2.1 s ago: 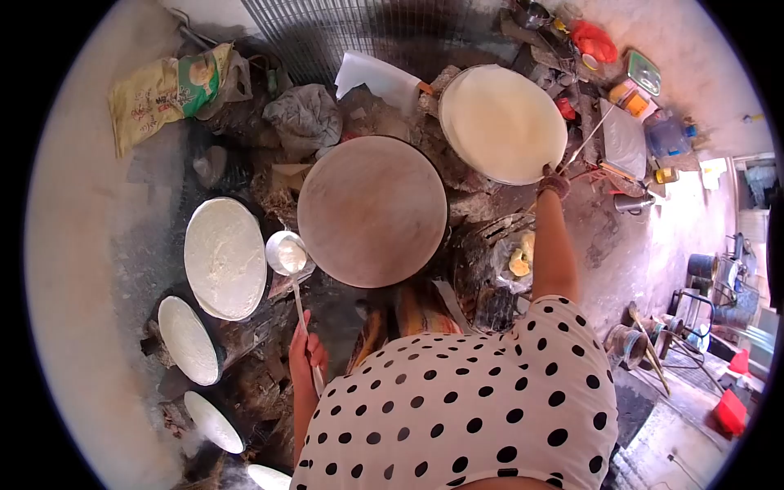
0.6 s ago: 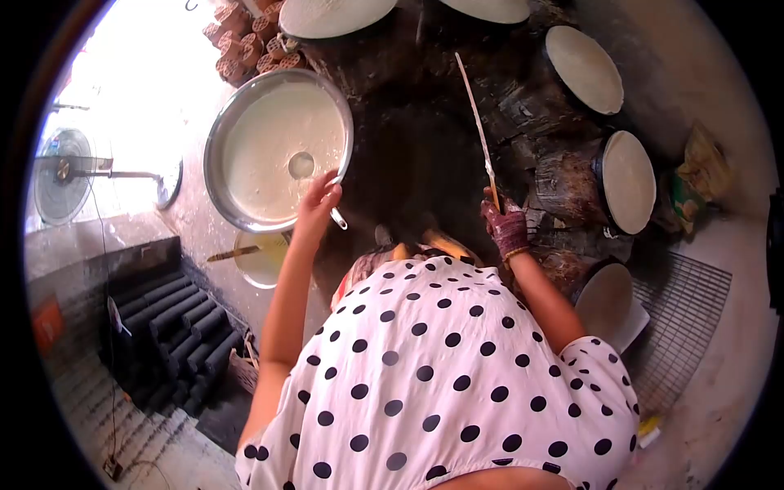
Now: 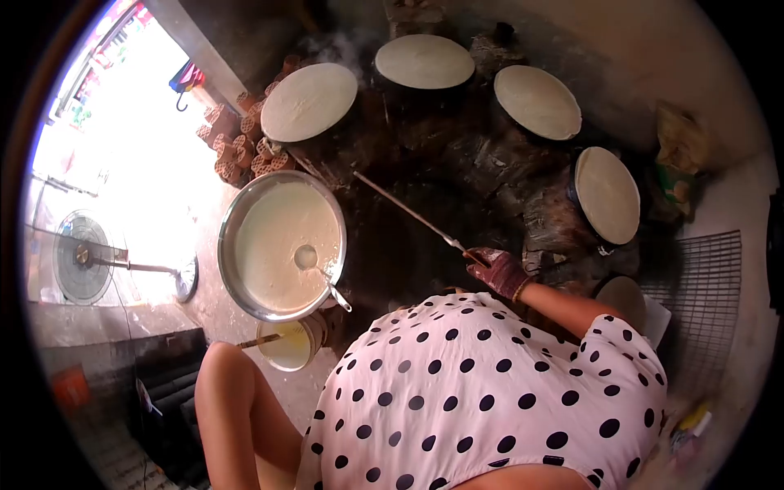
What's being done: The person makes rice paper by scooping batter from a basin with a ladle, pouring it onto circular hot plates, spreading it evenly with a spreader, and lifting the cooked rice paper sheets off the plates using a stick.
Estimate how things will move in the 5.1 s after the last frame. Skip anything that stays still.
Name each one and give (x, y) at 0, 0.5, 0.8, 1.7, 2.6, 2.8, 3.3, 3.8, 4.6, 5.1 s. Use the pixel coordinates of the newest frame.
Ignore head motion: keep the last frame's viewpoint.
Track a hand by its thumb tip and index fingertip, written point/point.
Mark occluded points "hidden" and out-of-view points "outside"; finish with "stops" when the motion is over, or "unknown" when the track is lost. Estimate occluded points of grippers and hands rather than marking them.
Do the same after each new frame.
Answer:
metal ladle: (318, 271) (318, 271) (318, 271) (318, 271) (318, 271) (318, 271) (318, 271) (318, 271) (298, 256) (224, 232)
long flat wooden spreader stick: (419, 218) (398, 206) (342, 204) (348, 229) (257, 244) (277, 243) (339, 238) (346, 238) (318, 250) (268, 236)
left hand: outside outside outside (606, 362)/(618, 340) (667, 292)/(669, 286) (672, 313)/(665, 300) (645, 299)/(650, 283) (330, 307)/(339, 312) (303, 273)/(306, 271) (233, 252)/(242, 242)
right hand: (471, 267)/(469, 255) (505, 237)/(492, 211) (425, 271)/(411, 257) (420, 264)/(413, 264) (430, 233)/(420, 228) (443, 236)/(431, 232) (452, 209)/(423, 207) (391, 255)/(392, 258) (350, 254)/(338, 249) (309, 264)/(298, 245)

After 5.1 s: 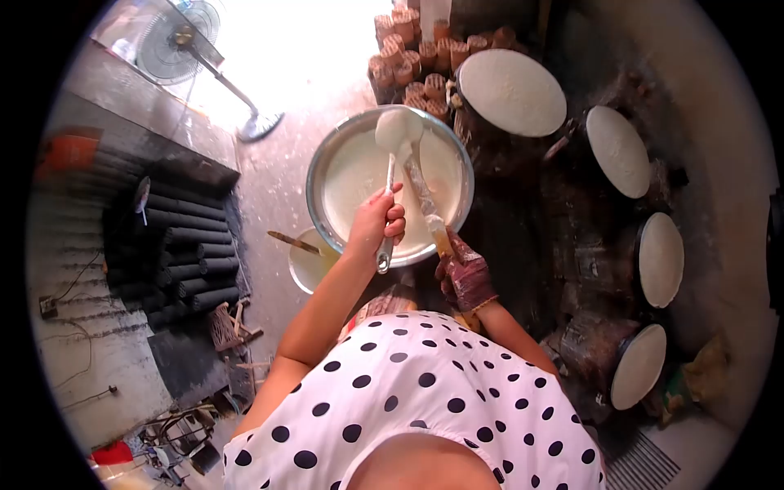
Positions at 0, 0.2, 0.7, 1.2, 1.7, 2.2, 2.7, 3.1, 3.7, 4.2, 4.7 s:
metal ladle: (392, 160) (362, 107) (444, 169) (584, 375) outside (559, 489) (620, 457) (621, 445) (626, 432) (649, 422) (637, 407)
long flat wooden spreader stick: (425, 198) (446, 157) (484, 226) (556, 396) outside (523, 489) (525, 474) (533, 475) (538, 476) (541, 481) (546, 485)
left hand: (391, 192)/(402, 186) (348, 175)/(369, 157) (403, 204)/(422, 204) (563, 367)/(561, 375) (572, 484)/(566, 483) (561, 481)/(556, 479) (615, 445)/(620, 447) (625, 427)/(619, 429) (625, 420)/(617, 421) (629, 423)/(624, 421) (621, 406)/(613, 404)
right hand: (445, 259)/(445, 231) (478, 238)/(476, 210) (491, 288)/(503, 268) (510, 424)/(522, 423) outside (505, 481)/(505, 486) (524, 454)/(518, 458) (533, 458)/(529, 459) (527, 463)/(526, 467) (527, 473)/(529, 476) (529, 480)/(532, 479)

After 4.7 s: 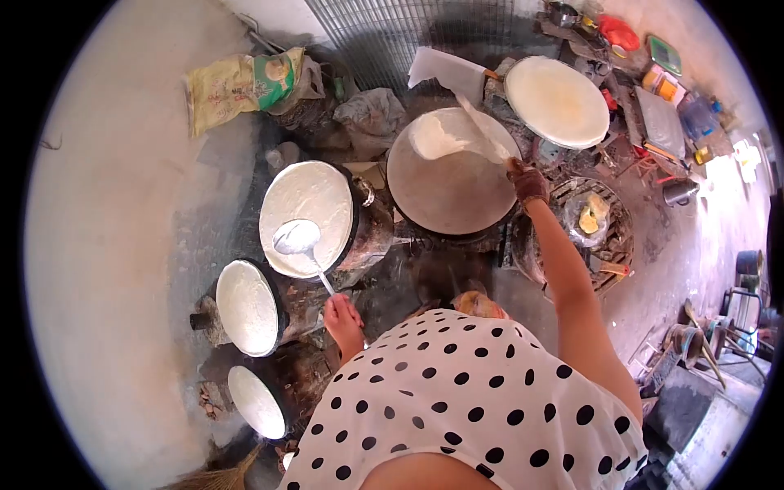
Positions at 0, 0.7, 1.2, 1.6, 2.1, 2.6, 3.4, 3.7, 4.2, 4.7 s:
metal ladle: (311, 258) (318, 263) (324, 267) (334, 283) (340, 304) (330, 317) (308, 334) (323, 319) (362, 299) (385, 299)
long flat wooden spreader stick: (488, 136) (449, 164) (455, 143) (446, 154) (453, 194) (429, 222) (477, 222) (454, 224) (480, 227) (513, 190)
left hand: (336, 295)/(347, 300) (341, 297)/(352, 303) (347, 300)/(359, 308) (361, 317)/(373, 322) (366, 337)/(378, 342) (349, 354)/(359, 359) (325, 368)/(334, 373) (339, 355)/(348, 360) (380, 338)/(389, 344) (406, 334)/(417, 339)
right hand: (506, 173)/(501, 163) (488, 182)/(489, 170) (494, 172)/(500, 169) (497, 170)/(495, 160) (503, 197)/(498, 185) (435, 253)/(438, 252) (478, 262)/(479, 267) (472, 263)/(473, 268) (511, 257)/(507, 263) (537, 217)/(537, 221)

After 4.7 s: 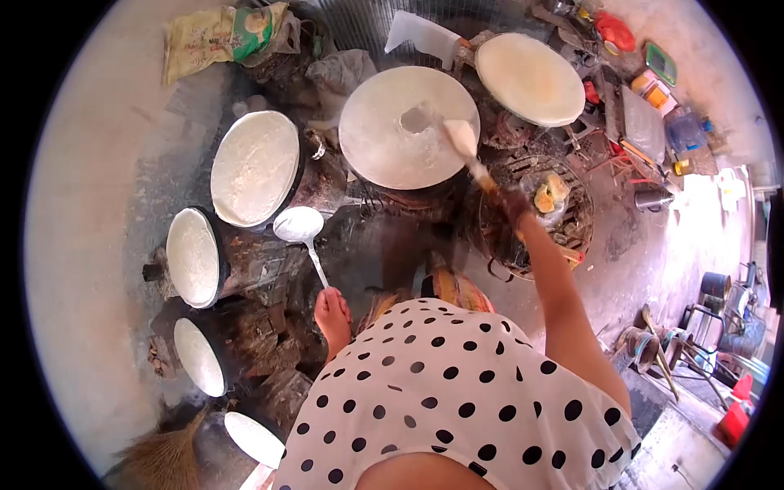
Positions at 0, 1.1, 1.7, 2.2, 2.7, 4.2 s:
metal ladle: (311, 249) (337, 236) (365, 166) (329, 151) (324, 226) (222, 292)
long flat wooden spreader stick: (467, 157) (441, 150) (449, 154) (424, 168) (436, 196) (281, 144)
left hand: (329, 288)/(340, 295) (335, 277)/(344, 266) (372, 184)/(376, 193) (318, 182)/(336, 173) (312, 252)/(329, 244) (236, 331)/(240, 318)
right hand: (489, 188)/(489, 192) (459, 180)/(459, 168) (468, 209)/(469, 195) (445, 197)/(441, 181) (470, 236)/(473, 219) (311, 184)/(317, 167)

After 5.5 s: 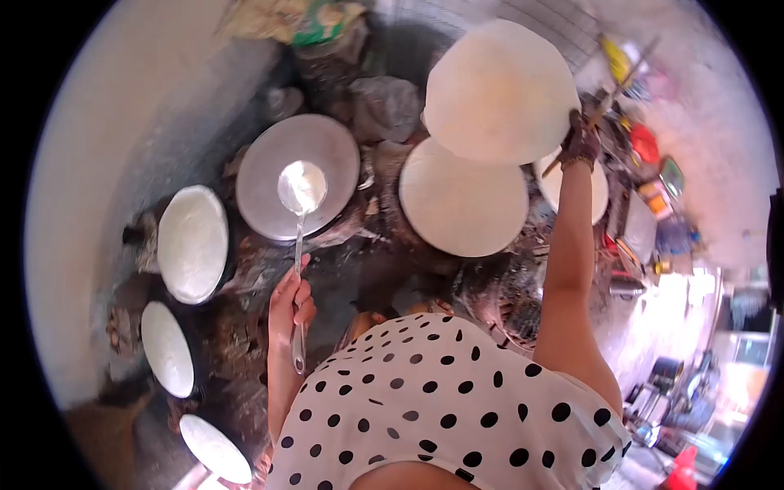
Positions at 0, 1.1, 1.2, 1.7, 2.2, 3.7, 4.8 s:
metal ladle: (300, 227) (338, 380) (337, 423) (360, 489) (361, 475) (281, 428) (295, 143)
long flat wooden spreader stick: (606, 102) (482, 167) (378, 224) (336, 483) (350, 464) (305, 396) (344, 164)
round rice paper sheet: (502, 92) (569, 175) stops
left hand: (293, 275)/(305, 260) (362, 420)/(355, 398) (358, 445)/(350, 429) (369, 489)/(366, 486) (370, 473)/(369, 473) (289, 440)/(287, 429) (300, 168)/(302, 169)
right hand: (574, 112)/(573, 114) (490, 212)/(484, 207) (409, 262)/(406, 257) (341, 473)/(334, 467) (361, 454)/(354, 456) (366, 394)/(345, 393) (374, 206)/(375, 190)

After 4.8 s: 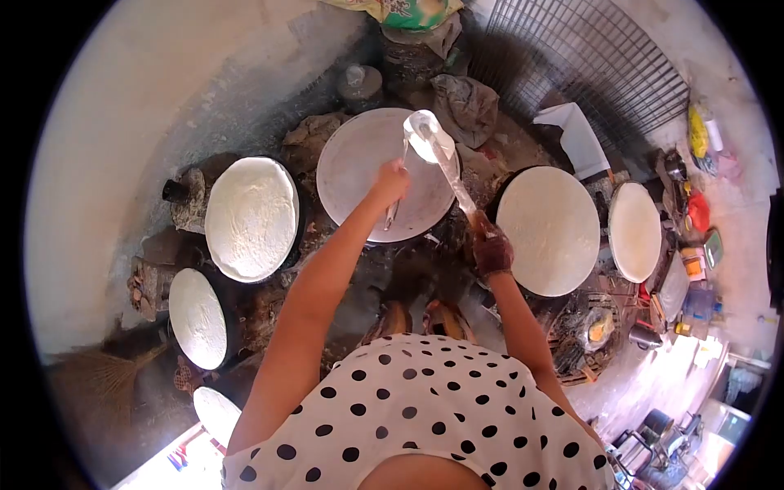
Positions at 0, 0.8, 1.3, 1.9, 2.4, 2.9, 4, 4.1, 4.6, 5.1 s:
metal ladle: (407, 145) (289, 204) (274, 245) (291, 261) (298, 277) (302, 281) (308, 303) (313, 311) (318, 333) (296, 354)
long flat wooden spreader stick: (454, 181) (407, 158) (399, 147) (387, 155) (381, 159) (395, 144) (389, 186) (373, 164) (399, 200) (371, 211)
left hand: (407, 174)/(410, 175) (288, 241)/(295, 224) (272, 280)/(280, 267) (292, 298)/(298, 282) (301, 310)/(309, 296) (305, 314)/(311, 301) (317, 335)/(321, 322) (323, 341)/(326, 327) (326, 361)/(329, 348) (303, 380)/(308, 369)
right hand: (477, 233)/(481, 217) (408, 199)/(414, 190) (413, 187)/(416, 178) (420, 185)/(419, 176) (424, 184)/(420, 169) (424, 177)/(424, 165) (434, 184)/(422, 173) (427, 172)/(419, 160) (455, 191)/(448, 177) (385, 254)/(388, 263)

